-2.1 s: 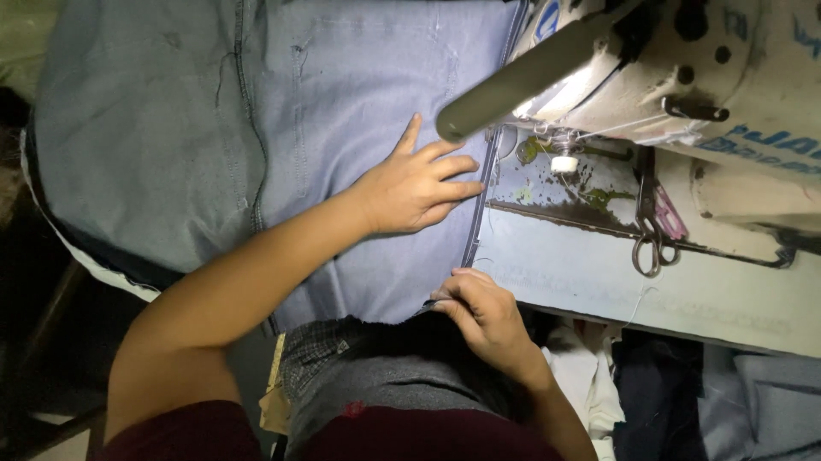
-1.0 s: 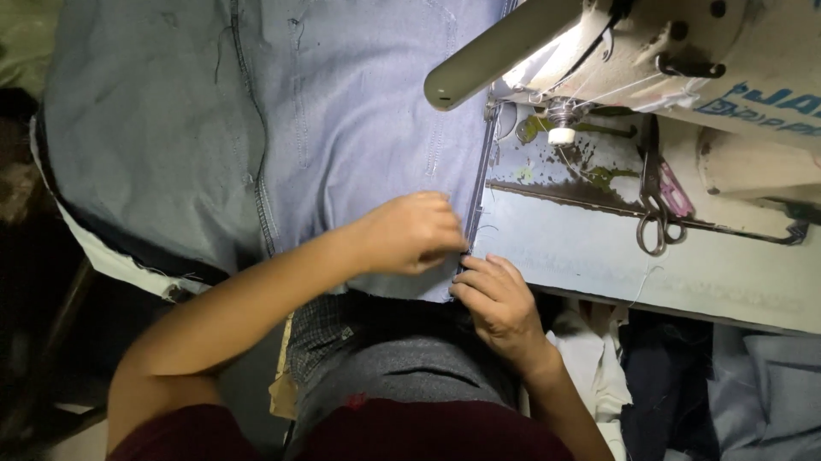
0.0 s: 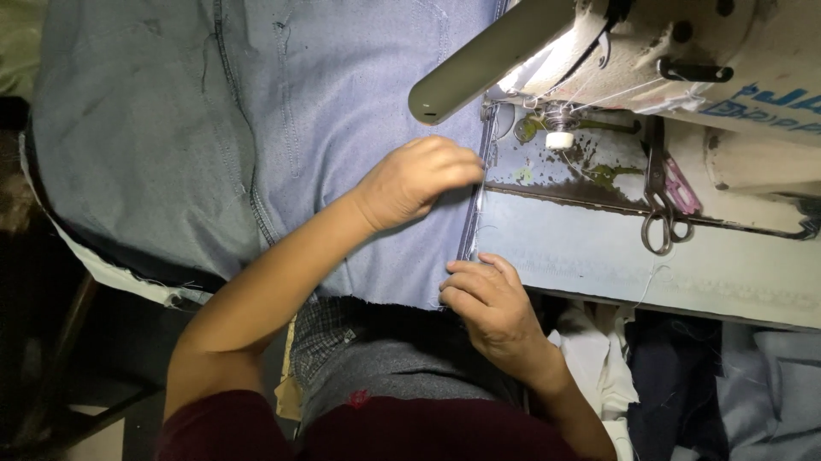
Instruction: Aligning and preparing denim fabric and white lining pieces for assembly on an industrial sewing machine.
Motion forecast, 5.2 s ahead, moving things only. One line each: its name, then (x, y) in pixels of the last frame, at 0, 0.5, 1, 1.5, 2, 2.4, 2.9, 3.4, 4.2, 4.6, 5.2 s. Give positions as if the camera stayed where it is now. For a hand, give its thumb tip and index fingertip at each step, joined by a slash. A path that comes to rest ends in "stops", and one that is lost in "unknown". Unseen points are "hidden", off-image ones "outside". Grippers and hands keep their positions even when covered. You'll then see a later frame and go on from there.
denim garment panel with white lining: (289, 128) (288, 127) (289, 126) (292, 128) (292, 127) (291, 125) (284, 129) (281, 118) (278, 125) (271, 112) (276, 134)
left hand: (466, 175)/(482, 177) (468, 166)/(474, 169) (470, 169)/(470, 177) (479, 158)/(478, 173) (482, 160)/(480, 173) (465, 178)/(485, 162) (463, 163)/(484, 144) (454, 149)/(479, 135) (451, 173)/(475, 162) (455, 145)/(476, 131) (459, 193)/(481, 160)
right hand: (448, 297)/(443, 300) (447, 297)/(444, 299) (456, 297)/(453, 296) (461, 301)/(458, 300) (461, 301)/(460, 298) (458, 301)/(458, 297) (461, 300)/(461, 297) (453, 285)/(452, 281) (457, 260)/(458, 258) (463, 230)/(461, 231) (476, 238)/(475, 235)

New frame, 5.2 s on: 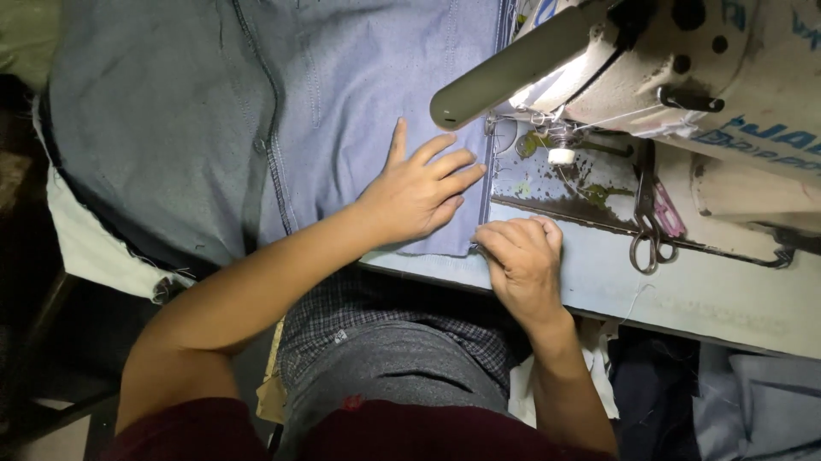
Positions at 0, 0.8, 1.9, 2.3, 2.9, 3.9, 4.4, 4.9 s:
denim garment panel with white lining: (289, 128) (293, 114) (269, 77) (257, 73) (236, 100) (234, 151) (251, 166) (236, 156)
large metal scissors: (645, 211) (645, 211) (645, 211) (645, 211) (632, 183) (583, 188) (630, 240) (630, 240)
left hand: (461, 199)/(484, 169) (470, 172)/(490, 144) (467, 135)/(478, 101) (467, 89)/(478, 51) (441, 81)/(427, 80) (405, 247)/(409, 228) (406, 242)/(414, 235) (373, 215)/(391, 193)
right hand: (475, 243)/(474, 241) (486, 228)/(486, 225) (502, 171)/(477, 154) (558, 175)/(553, 169) (620, 185)/(636, 179) (576, 182)/(582, 196) (500, 225)/(481, 191) (434, 204)/(428, 212)

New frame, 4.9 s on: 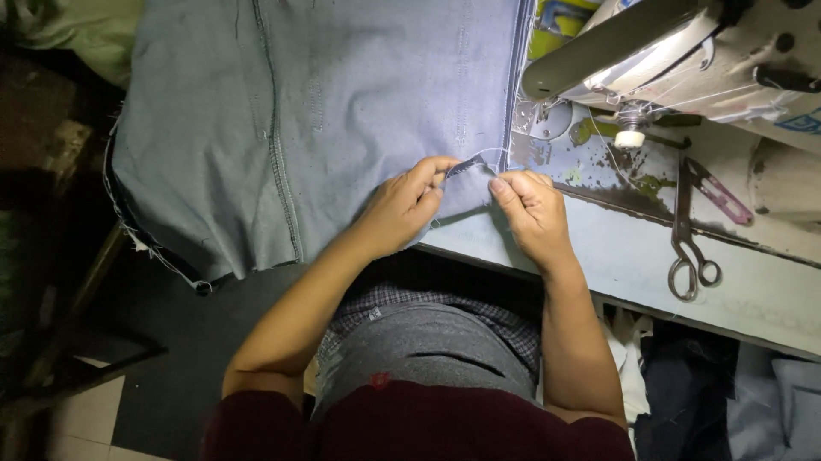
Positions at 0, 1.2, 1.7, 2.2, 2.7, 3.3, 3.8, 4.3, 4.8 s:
denim garment panel with white lining: (321, 122) (317, 101) (320, 84) (316, 75) (326, 115) (322, 119) (320, 125) (274, 186) (355, 216)
left hand: (442, 187)/(458, 168) (357, 152)/(372, 145) (335, 148)/(347, 147) (327, 140)/(334, 141) (435, 334)/(445, 336) (511, 190)/(522, 170) (398, 268)/(441, 245) (121, 239)/(125, 187) (482, 44)/outside
right hand: (497, 182)/(488, 190) (535, 170)/(536, 150) (532, 171)/(532, 154) (531, 171)/(529, 155) (568, 169)/(563, 157) (595, 184)/(592, 177) (491, 178)/(461, 156) (292, 340)/(276, 347) (470, 323)/(462, 284)

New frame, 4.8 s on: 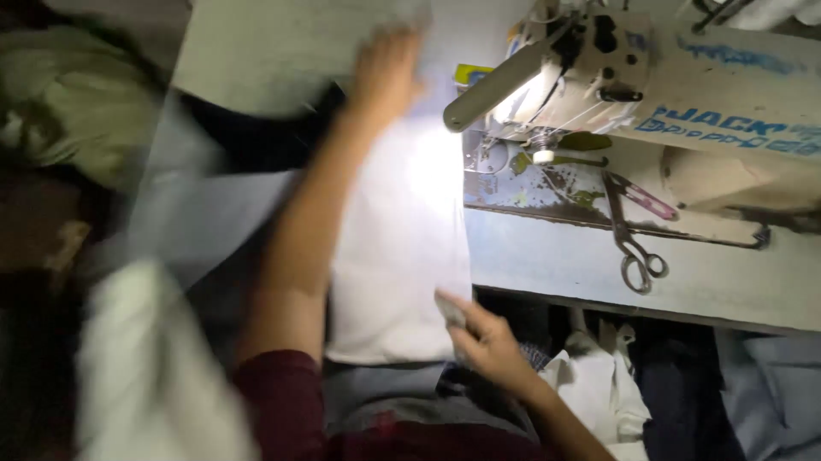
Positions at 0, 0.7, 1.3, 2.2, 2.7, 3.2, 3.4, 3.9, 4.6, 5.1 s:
denim garment panel with white lining: (340, 256) (360, 251) (359, 255) (369, 241) (369, 257) (357, 258) (356, 250) stops
large metal scissors: (623, 233) (623, 233) (623, 233) (623, 233) (623, 233) (623, 233) (623, 233) (623, 233) (618, 211) (529, 214)
left hand: (426, 109)/(422, 51) (471, 159)/(456, 141) (471, 174)/(468, 166) (473, 173)/(465, 153) (468, 180)/(456, 173) (459, 187)/(456, 185) (469, 197)/(467, 195) (474, 199)/(464, 206) (472, 208)/(465, 214) (470, 200)/(464, 209)
right hand: (451, 332)/(439, 297) (472, 219)/(467, 205) (480, 201)/(477, 190) (495, 173)/(491, 168) (467, 210)/(471, 195) (464, 207)/(476, 200) (481, 192)/(478, 185) (480, 190)/(476, 188) (602, 195)/(621, 185) (493, 214)/(500, 205)

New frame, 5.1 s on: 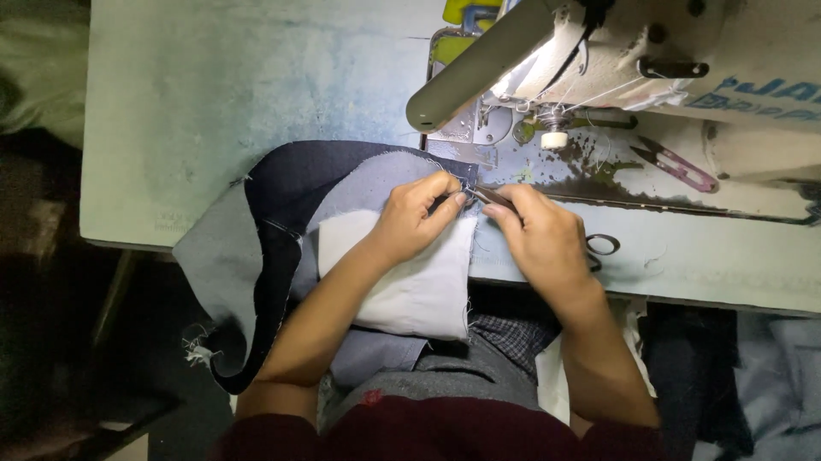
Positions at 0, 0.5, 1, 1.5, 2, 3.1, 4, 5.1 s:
denim garment panel with white lining: (331, 256) (331, 256) (330, 258) (335, 265) (334, 261) (335, 259) (338, 272) (344, 250)
large metal scissors: (532, 220) (524, 215) (585, 190) (593, 168) stops
left hand: (459, 196)/(453, 206) (462, 199)/(458, 207) (463, 203)/(455, 182) (459, 184)/(450, 154) (458, 178)/(452, 159) (454, 172)/(440, 167) (463, 190)/(466, 168) (457, 182)/(470, 161)
right hand: (489, 208)/(498, 197) (479, 190)/(489, 185) (498, 149)/(496, 150) (467, 162)/(465, 161) (467, 158)/(457, 160) (485, 152)/(489, 150) (497, 191)/(476, 179) (518, 166)/(483, 159)

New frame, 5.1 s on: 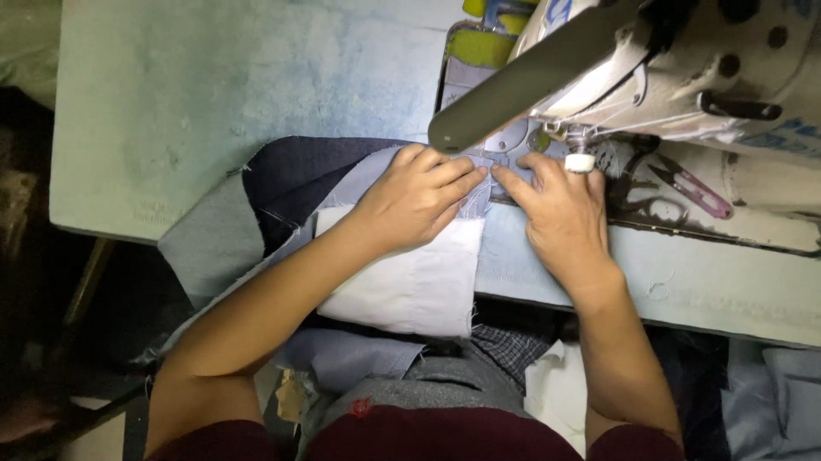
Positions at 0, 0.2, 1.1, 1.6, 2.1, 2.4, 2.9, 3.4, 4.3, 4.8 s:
denim garment panel with white lining: (340, 262) (344, 254) (350, 251) (360, 270) (341, 276) (307, 251) (313, 240) (319, 227) (326, 226) (340, 230)
large metal scissors: (618, 190) (618, 190) (616, 191) (646, 185) (652, 190) stops
left hand: (467, 198)/(482, 176) (476, 175)/(494, 154) (474, 161)/(483, 159) (301, 236)/(322, 207) (184, 236)/(171, 217) (241, 150)/(245, 80) (467, 196)/(490, 178) (473, 171)/(493, 161) (461, 187)/(478, 191) (531, 246)/(550, 249)
right hand: (534, 185)/(496, 173) (544, 162)/(507, 152) (561, 180)/(559, 162) (629, 208)/(635, 197) (494, 317)/(471, 306) (449, 313)/(430, 308) (453, 323)/(438, 307) (476, 287)/(447, 284) (519, 156)/(503, 147) (547, 275)/(533, 282)

